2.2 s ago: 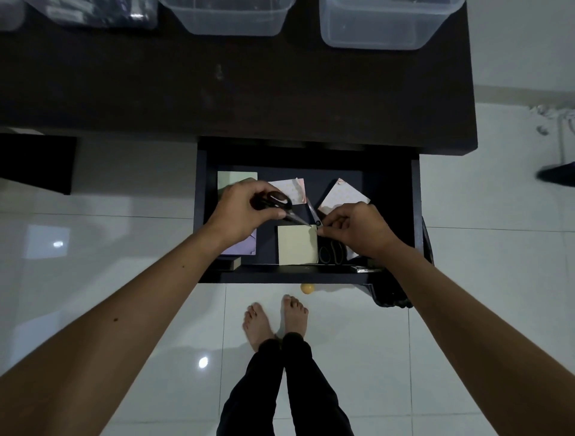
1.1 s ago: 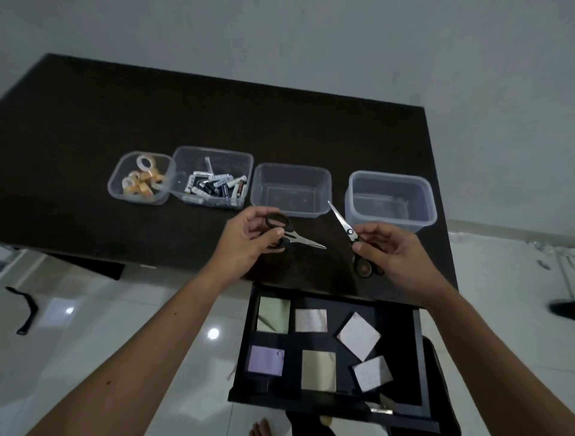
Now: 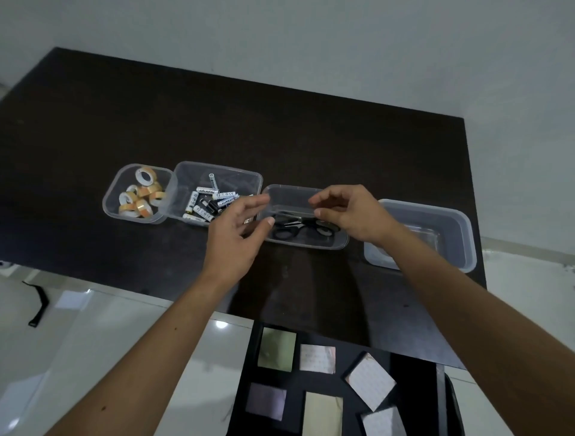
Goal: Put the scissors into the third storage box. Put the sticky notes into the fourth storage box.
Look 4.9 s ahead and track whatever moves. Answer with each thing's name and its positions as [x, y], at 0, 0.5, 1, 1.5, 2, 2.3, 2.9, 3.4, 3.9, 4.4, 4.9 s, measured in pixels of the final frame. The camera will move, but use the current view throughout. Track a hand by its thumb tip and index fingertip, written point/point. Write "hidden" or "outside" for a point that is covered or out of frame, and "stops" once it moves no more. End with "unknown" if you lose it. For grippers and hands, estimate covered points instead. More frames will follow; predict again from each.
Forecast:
yellow sticky note pad: [323, 415] [323, 415] [323, 415] [323, 415] [323, 416] [322, 413] [327, 399] [333, 403] [330, 405] [285, 423] [269, 425]
square patterned pink sticky note pad: [370, 381] [370, 381] [370, 381] [369, 378] [366, 382] [364, 384] [363, 393] [343, 404] [334, 411] [286, 429] [268, 430]
left hand: [271, 222]/[270, 199] [283, 243]/[280, 221] [302, 376]/[308, 358] [312, 373]/[315, 354] [320, 419]/[328, 382] [317, 419]/[330, 387] [321, 397]/[329, 375] [324, 396]/[339, 377] [325, 420]/[336, 384] [275, 428]/[288, 398] [254, 433]/[268, 400]
right hand: [317, 212]/[313, 204] [322, 231]/[320, 218] [358, 386]/[356, 369] [365, 398]/[377, 361] [361, 400]/[373, 365] [362, 399]/[369, 366] [372, 395]/[372, 376] [352, 404]/[353, 368] [344, 411]/[346, 389] [301, 375]/[307, 358] [279, 368]/[291, 328]

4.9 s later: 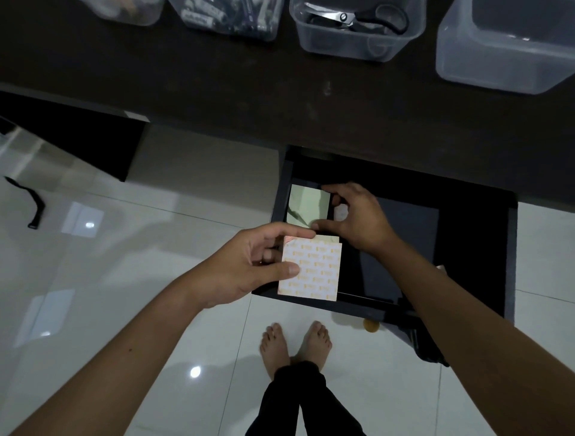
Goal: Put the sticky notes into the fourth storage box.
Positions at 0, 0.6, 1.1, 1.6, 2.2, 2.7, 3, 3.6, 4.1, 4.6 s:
square patterned pink sticky note pad: [310, 268] [312, 269] [361, 254] [383, 239] [336, 240] [333, 246] [333, 242] [343, 240] [348, 237] hidden
green sticky note pad: [308, 207] [328, 210] [425, 231] [411, 242] [358, 259] [353, 264] [354, 259] [368, 261] stops
small patterned pink sticky note pad: [341, 212] [341, 212] [341, 212] [341, 212] [341, 212] [357, 220] [375, 216] [380, 236] [369, 236] [362, 239]
left hand: [293, 269]/[309, 237] [295, 270]/[311, 237] [343, 254]/[358, 221] [380, 236]/[392, 202] [348, 259]/[359, 235] [345, 266]/[357, 241] [345, 261]/[357, 237] [356, 259]/[366, 207] [357, 258]/[370, 207] [359, 256]/[366, 224]
right hand: [312, 227]/[323, 188] [340, 214]/[348, 193] [443, 239]/[449, 214] [422, 241]/[420, 219] [374, 228]/[376, 207] [367, 234]/[374, 210] [390, 223]/[395, 214] [403, 239]/[398, 227] [397, 240]/[389, 227] [400, 243]/[394, 224]

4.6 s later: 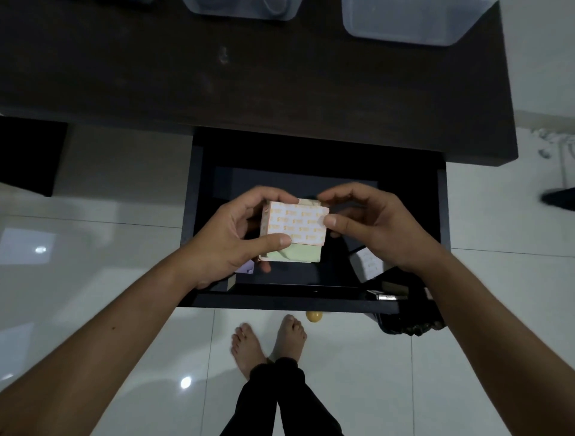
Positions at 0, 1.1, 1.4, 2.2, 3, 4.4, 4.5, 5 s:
green sticky note pad: [296, 251] [297, 252] [296, 253] [296, 246] [170, 224] [242, 216] [245, 215] [273, 220]
small patterned pink sticky note pad: [297, 224] [299, 228] [295, 226] [268, 218] hidden hidden hidden hidden
small patterned purple sticky note pad: [368, 263] [369, 261] [339, 220] [303, 213] [143, 193] [193, 185] [193, 184] [211, 181]
plain purple sticky note pad: [246, 267] [246, 267] [246, 267] [246, 267] [246, 267] [241, 176] [240, 177] [269, 175]
left hand: [286, 243]/[292, 207] [286, 246]/[294, 208] [286, 246]/[295, 203] [284, 242]/[290, 191] [145, 232]/[128, 174] [220, 219]/[208, 151] [221, 218]/[208, 148] [242, 219]/[238, 146]
right hand: [330, 222]/[324, 202] [361, 255]/[354, 249] [345, 215]/[325, 192] [304, 207]/[308, 192] [246, 255]/[243, 234] [257, 165]/[256, 150] [257, 165]/[256, 147] [284, 168]/[273, 135]

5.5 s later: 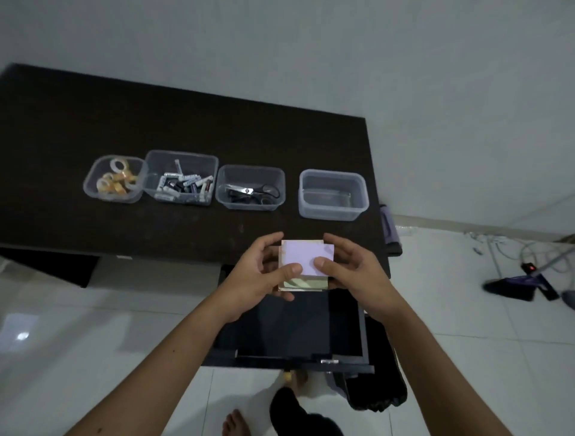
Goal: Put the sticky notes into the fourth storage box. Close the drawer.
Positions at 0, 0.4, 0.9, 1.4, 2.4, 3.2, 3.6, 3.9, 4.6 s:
green sticky note pad: [305, 282] [340, 212] [339, 195] [333, 208] [336, 196] hidden hidden hidden hidden
plain purple sticky note pad: [307, 257] [342, 195] [336, 182] [329, 193] [332, 183] stops
black desk drawer: [292, 324] [292, 324] [292, 324] [292, 324] [292, 324] [292, 324] [291, 312] [292, 294] [287, 275]
left hand: [298, 268]/[285, 231] [339, 197]/[327, 180] [334, 184]/[328, 174] [327, 196]/[321, 187] [329, 186]/[317, 172] [252, 377]/[240, 349] [236, 364]/[234, 349] [239, 329]/[237, 317] [248, 265]/[234, 238]
right hand: [318, 258]/[321, 235] [354, 194]/[355, 182] [346, 175]/[346, 165] [334, 189]/[335, 193] [351, 181]/[354, 171] [315, 380]/[321, 352] [321, 368]/[322, 353] [319, 336]/[321, 321] [320, 274]/[334, 256]

